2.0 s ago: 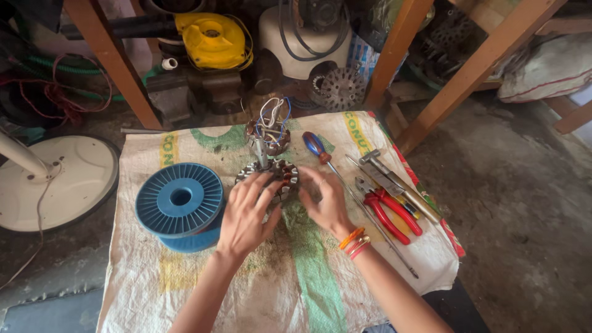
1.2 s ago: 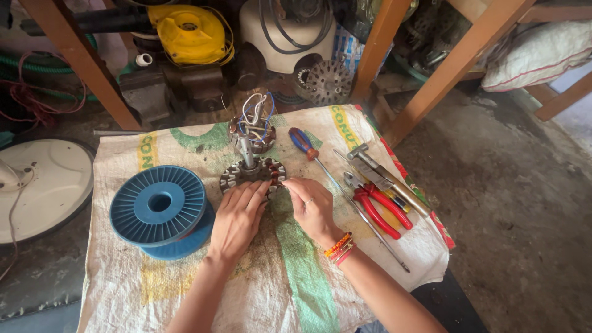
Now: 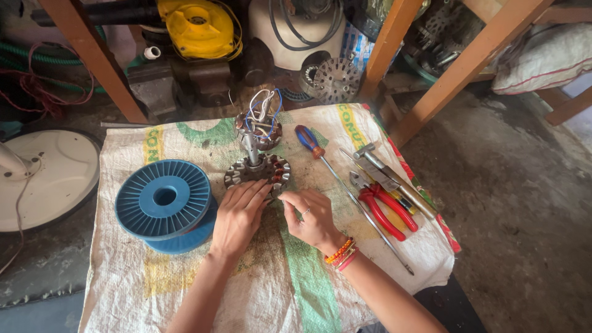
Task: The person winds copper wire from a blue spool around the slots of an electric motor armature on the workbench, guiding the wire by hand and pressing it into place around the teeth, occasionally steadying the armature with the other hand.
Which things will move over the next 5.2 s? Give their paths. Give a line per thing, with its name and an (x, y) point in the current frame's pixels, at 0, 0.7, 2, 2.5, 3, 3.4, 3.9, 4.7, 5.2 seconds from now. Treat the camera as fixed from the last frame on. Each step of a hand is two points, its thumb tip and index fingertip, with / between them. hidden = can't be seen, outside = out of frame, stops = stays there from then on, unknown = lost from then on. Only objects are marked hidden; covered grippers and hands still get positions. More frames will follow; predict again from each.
thin copper wire: (277, 197) (277, 197) (315, 175) (288, 180) (278, 185) (279, 187) (280, 183) (296, 182) (288, 177)
right hand: (286, 200)/(282, 194) (288, 202)/(284, 195) (331, 176)/(338, 158) (296, 188)/(295, 173) (291, 193)/(282, 181) (288, 203)/(281, 185) (289, 199)/(284, 178) (313, 183)/(319, 156) (298, 187)/(292, 172)

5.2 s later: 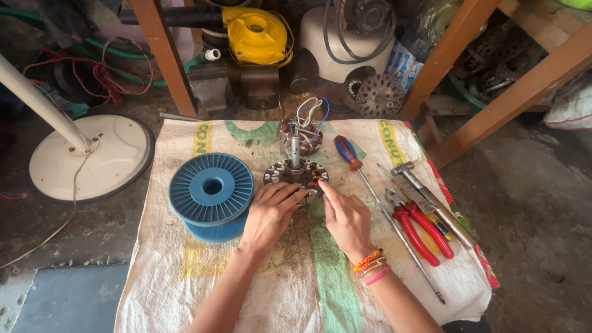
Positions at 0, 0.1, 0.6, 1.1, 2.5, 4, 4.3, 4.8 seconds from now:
thin copper wire: (318, 185) (318, 185) (323, 193) (307, 194) (338, 191) (304, 197) (307, 202) (312, 199)
right hand: (326, 196)/(323, 181) (326, 197)/(323, 183) (330, 199)/(331, 193) (313, 204)/(310, 191) (366, 192)/(373, 181) (317, 206)/(308, 194) (312, 207)/(310, 201) (313, 212)/(315, 196)

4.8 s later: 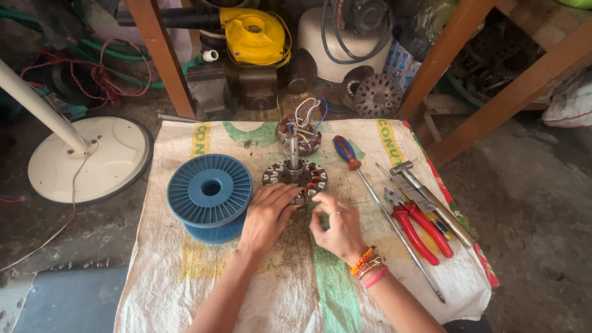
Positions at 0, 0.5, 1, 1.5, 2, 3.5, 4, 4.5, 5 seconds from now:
thin copper wire: (312, 199) (340, 186) (313, 185) (304, 206) (306, 207) (308, 182) (308, 193) (306, 206) (309, 208)
left hand: (294, 208)/(297, 186) (294, 208)/(299, 189) (294, 208)/(297, 187) (289, 212)/(302, 191) (280, 213)/(306, 190) (290, 209)/(300, 189) stops
right hand: (313, 212)/(314, 196) (362, 187)/(371, 179) (322, 198)/(318, 182) (311, 214)/(307, 206) (316, 214)/(314, 209) (321, 203)/(313, 177) (320, 202)/(312, 192) (311, 212)/(310, 206) (313, 214)/(318, 204)

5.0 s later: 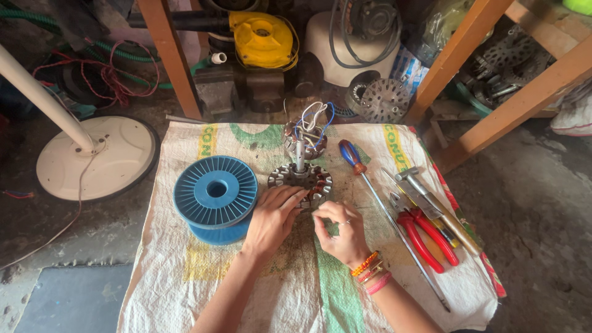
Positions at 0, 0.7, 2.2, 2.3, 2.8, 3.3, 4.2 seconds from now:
thin copper wire: (313, 212) (346, 190) (309, 207) (309, 208) (309, 200) (307, 202) (336, 192)
right hand: (316, 218)/(321, 208) (368, 191)/(383, 189) (319, 216)/(313, 206) (318, 218)/(313, 208) (316, 212)/(314, 198) (317, 217)/(310, 202) (348, 196)/(354, 188)

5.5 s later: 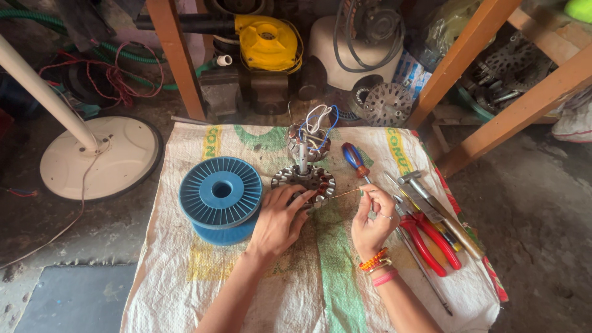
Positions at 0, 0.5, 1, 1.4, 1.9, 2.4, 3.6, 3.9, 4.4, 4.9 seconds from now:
yellow-handled screwdriver: (442, 228) (442, 228) (442, 228) (442, 228) (442, 228) hidden (430, 200) (415, 215) (401, 195) (399, 192)
thin copper wire: (344, 193) (341, 191) (326, 191) (319, 206) (300, 239) (300, 250) stops
flat grey strip: (421, 202) (421, 202) (421, 202) (421, 202) (421, 202) (419, 192) (400, 164) stops
left hand: (306, 213)/(312, 189) (306, 214)/(312, 190) (305, 214)/(311, 191) (303, 214)/(310, 191) (312, 223)/(317, 204) (295, 218)/(308, 208) (300, 218)/(306, 210) (301, 217)/(313, 202) (312, 225)/(315, 214) (310, 224)/(315, 209)
right hand: (364, 191)/(371, 190) (364, 193)/(375, 170) (332, 195)/(334, 184) (325, 209)/(328, 208) (325, 269)/(320, 231) (416, 193)/(417, 171) (383, 187)/(376, 152) (372, 208)/(339, 169) (356, 204)/(325, 175) (359, 205)/(323, 181)

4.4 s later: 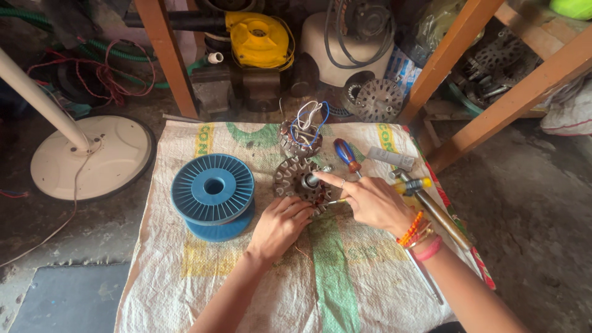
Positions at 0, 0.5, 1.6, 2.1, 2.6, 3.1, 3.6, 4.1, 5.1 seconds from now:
yellow-handled screwdriver: (393, 190) (391, 186) (386, 216) (388, 167) (431, 122) (397, 204) (387, 212) (386, 206) (364, 199)
thin copper wire: (299, 250) (298, 249) (294, 248) (292, 240) (294, 240) (276, 272) stops
left hand: (306, 221)/(309, 210) (304, 220)/(309, 205) (304, 221)/(308, 208) (299, 206)/(300, 192) stops
right hand: (349, 199)/(318, 171) (353, 200)/(316, 177) (348, 217)/(327, 205) (408, 159)/(394, 136) (419, 146)/(419, 145) (346, 194)/(337, 192) (336, 199)/(331, 196) (336, 195)/(330, 194) (321, 189)/(315, 189)

